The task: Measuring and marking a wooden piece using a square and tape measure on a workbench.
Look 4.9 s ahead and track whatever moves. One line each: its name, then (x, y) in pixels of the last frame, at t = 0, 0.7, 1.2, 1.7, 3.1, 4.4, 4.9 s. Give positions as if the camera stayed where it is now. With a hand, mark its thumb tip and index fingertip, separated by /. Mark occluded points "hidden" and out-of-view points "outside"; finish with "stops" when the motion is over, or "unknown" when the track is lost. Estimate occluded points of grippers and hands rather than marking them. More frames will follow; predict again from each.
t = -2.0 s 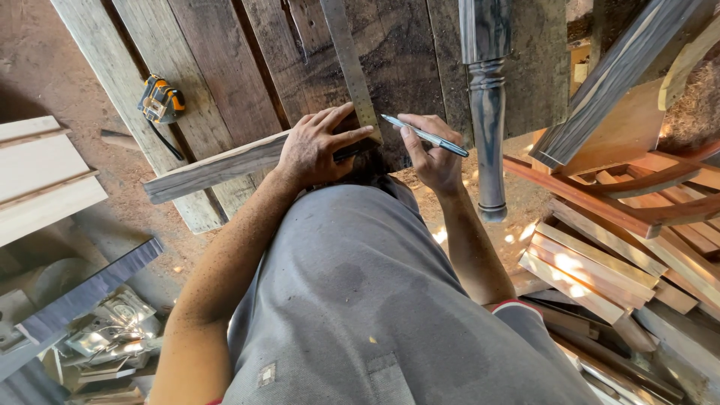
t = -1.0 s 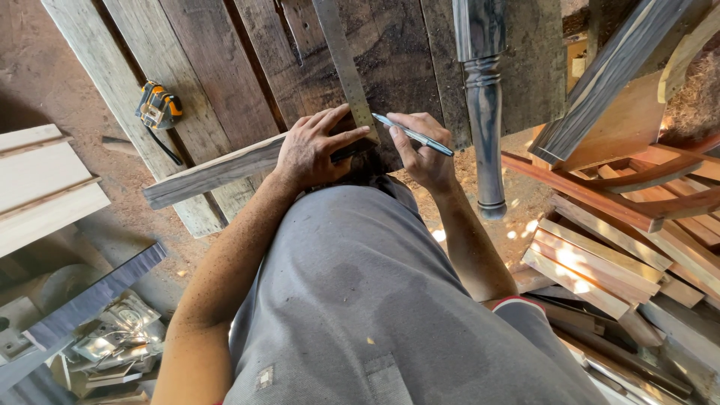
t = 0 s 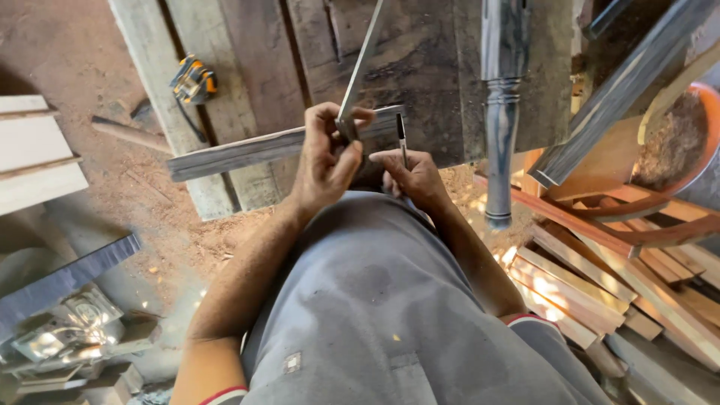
metal try square with black handle: (357, 77) (199, 125) (191, 121) (190, 126) (159, 94) (189, 96) (188, 94)
pen with black cap: (402, 137) (299, 130) (290, 131) (309, 113) (129, 129) (151, 148) (146, 148)
wooden board with dark-grained edge: (283, 144) (283, 144) (280, 136) (285, 136) (288, 136) (305, 128) (306, 127)
left hand: (356, 143)/(349, 113) (284, 190)/(262, 151) (252, 172)/(248, 156) (251, 168)/(249, 161) (250, 176)/(242, 156) (264, 170)/(263, 150) (265, 172)/(264, 151)
right hand: (387, 158)/(380, 161) (287, 161)/(286, 163) (273, 156)/(282, 160) (296, 112)/(297, 126) (124, 152)/(151, 144) (154, 171)/(169, 156) (147, 170)/(167, 156)

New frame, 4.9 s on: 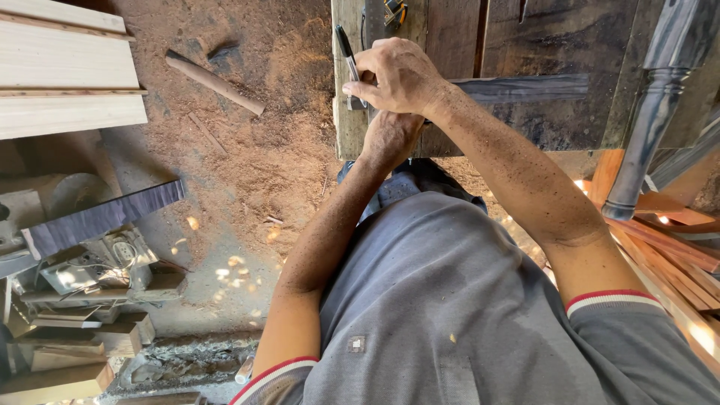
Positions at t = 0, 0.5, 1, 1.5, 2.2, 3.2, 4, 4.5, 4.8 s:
metal try square with black handle: (374, 29) (370, 20) (371, 98) (361, 94) (361, 94) (363, 18) (384, 52) (577, 121) (605, 109)
pen with black cap: (352, 68) (349, 58) (350, 42) (364, 38) (362, 39) (335, 62) (468, 133) (543, 173) (613, 197)
wooden board with dark-grained edge: (472, 90) (474, 90) (475, 91) (485, 89) (483, 88) (475, 86) (459, 96) stops
left hand: (417, 126)/(424, 104) (423, 127)/(423, 101) (421, 126)/(424, 99) (414, 124)/(414, 107) (414, 124)/(412, 103) (418, 120)/(421, 94) (440, 136)/(433, 112) (501, 222)/(516, 206) (521, 205)/(539, 159)
right hand: (347, 90)/(363, 82) (344, 80)/(360, 68) (345, 66)/(360, 60) (351, 63)/(365, 56) (347, 63)/(359, 57) (334, 80)/(347, 69) (476, 54)/(460, 53) (527, 183)/(505, 174) (582, 192)/(575, 192)

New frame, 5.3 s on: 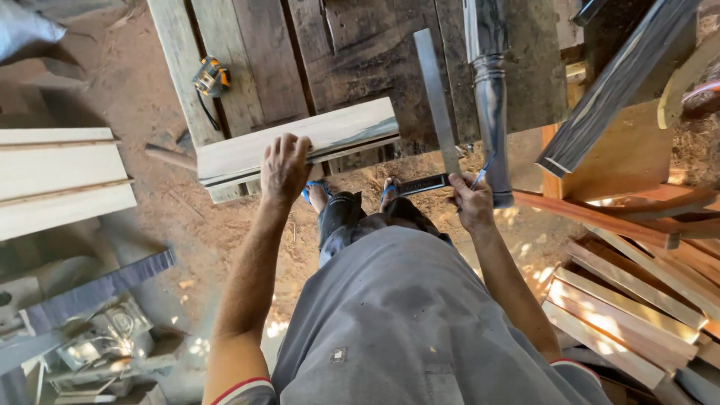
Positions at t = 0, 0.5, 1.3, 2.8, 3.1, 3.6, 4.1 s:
metal try square with black handle: (439, 113) (418, 123) (462, 118) (354, 122) stops
pen with black cap: (481, 173) (463, 168) (498, 171) (437, 153) (424, 156) (417, 156) (407, 156)
wooden board with dark-grained edge: (299, 139) (315, 166) (300, 160) (281, 154) stops
left hand: (310, 162)/(307, 143) (432, 201)/(416, 169) (377, 164)/(353, 129) (333, 178)/(353, 161) (332, 176)/(353, 162) stops
right hand: (454, 176)/(451, 178) (438, 180)/(432, 177) (467, 176)/(467, 181) (430, 144)/(418, 153) (411, 150)/(406, 145) (404, 150)/(401, 149) (396, 152)/(395, 147)

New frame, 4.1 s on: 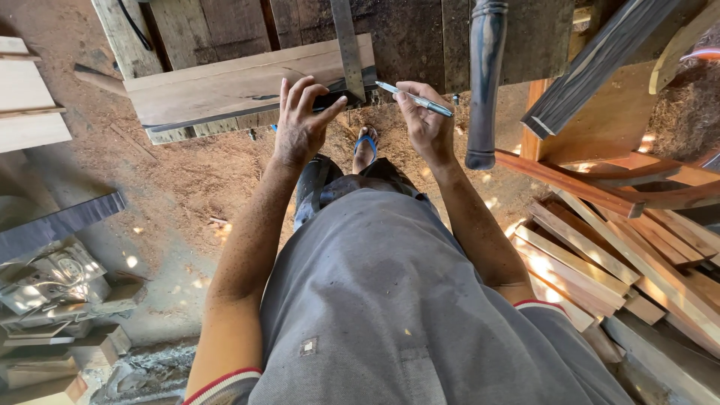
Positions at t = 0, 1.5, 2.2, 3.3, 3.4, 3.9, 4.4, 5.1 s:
metal try square with black handle: (349, 51) (348, 46) (349, 49) (348, 51) (347, 51) (347, 49) (345, 44) (266, 53)
pen with black cap: (415, 99) (401, 96) (406, 76) (397, 82) (395, 82) (397, 83) (380, 58) (364, 87)
wooden board with dark-grained edge: (251, 83) (251, 80) (254, 82) (250, 83) (250, 83) (250, 82) (247, 83) (234, 87)
left hand: (318, 113)/(345, 101) (321, 108)/(344, 98) (320, 112)/(344, 100) (317, 110)/(343, 100) (318, 110)/(343, 100) (318, 112)/(342, 98) (316, 112)/(341, 98) (280, 116)/(271, 96)
right hand: (403, 94)/(400, 86) (391, 90)/(388, 85) (397, 68)/(395, 67) (387, 77)/(385, 71) (385, 78)/(384, 71) (388, 79)/(384, 76) (374, 57)/(374, 45) (386, 104)/(386, 115)

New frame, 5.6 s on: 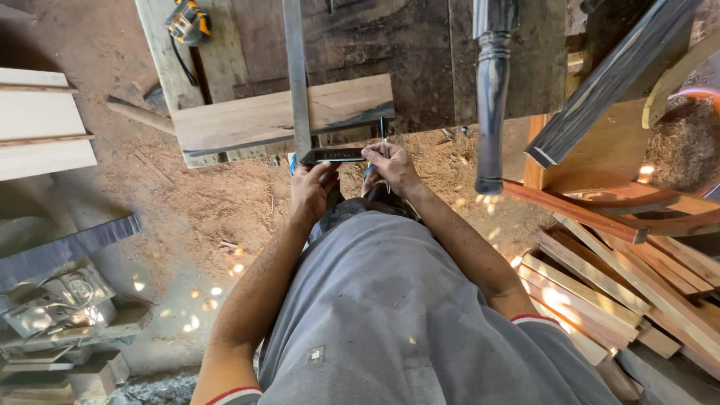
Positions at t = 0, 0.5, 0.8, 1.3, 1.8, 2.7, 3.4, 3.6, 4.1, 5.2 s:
metal try square with black handle: (299, 101) (266, 107) (265, 107) (266, 115) (263, 106) (252, 77) (254, 78) (257, 76) (251, 76) (245, 73)
pen with black cap: (382, 137) (362, 132) (357, 130) (353, 77) (249, 99) (219, 110) (223, 115) (222, 116) (220, 114) (216, 112)
wooden board with dark-grained edge: (285, 115) (285, 115) (313, 125) (312, 124) (329, 120) (317, 116) (321, 116) (325, 114) (318, 115) (307, 119)
left hand: (325, 163)/(321, 155) (332, 166)/(332, 137) (318, 162)/(322, 134) (319, 159)/(322, 137) (320, 156)/(322, 133) (316, 157)/(322, 145) (318, 157)/(321, 151) (319, 155)/(323, 149) (315, 155)/(321, 149) (318, 156)/(315, 146)
right hand: (367, 150)/(365, 153) (344, 150)/(341, 149) (336, 145)/(336, 144) (340, 72)/(343, 85) (235, 108)/(245, 105) (208, 128)/(233, 117) (213, 130)/(237, 120) (211, 131)/(233, 122) stops

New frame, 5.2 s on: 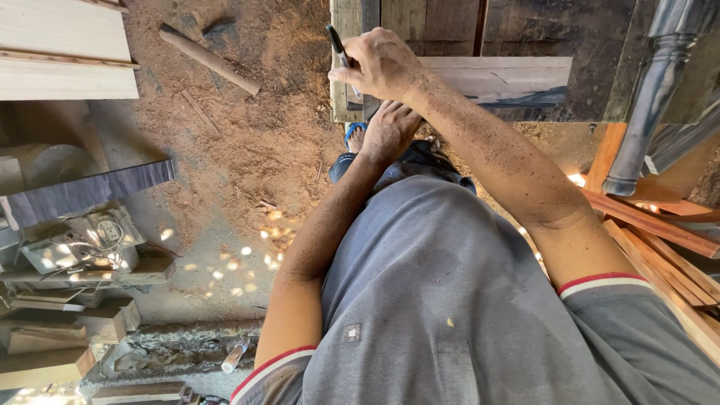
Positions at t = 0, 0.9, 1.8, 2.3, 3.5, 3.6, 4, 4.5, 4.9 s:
metal try square with black handle: (370, 20) (367, 81) (358, 92) (358, 21) (362, 23) (362, 22) (365, 95) (363, 65) (376, 54)
pen with black cap: (342, 56) (346, 18) (354, 43) (345, 56) (341, 60) (342, 59) (346, 39) (362, 11) outside
wooden board with dark-grained edge: (461, 79) (469, 76) (458, 80) (458, 78) (464, 78) (464, 78) (465, 78) (473, 76) (439, 79)
left hand: (422, 123)/(420, 111) (419, 121)/(426, 93) (408, 123)/(413, 102) (413, 122)/(407, 111) (405, 122)/(413, 114) (404, 122)/(414, 113) (418, 122)/(415, 106) (416, 121)/(417, 101) (423, 129)/(426, 111)
right hand: (332, 74)/(351, 70) (330, 31)/(356, 35) (335, 56)/(358, 58) (328, 69)/(359, 68) (328, 75)/(347, 72) (329, 76)/(347, 73) (331, 55)/(353, 58) (349, 14)/(359, 17) outside

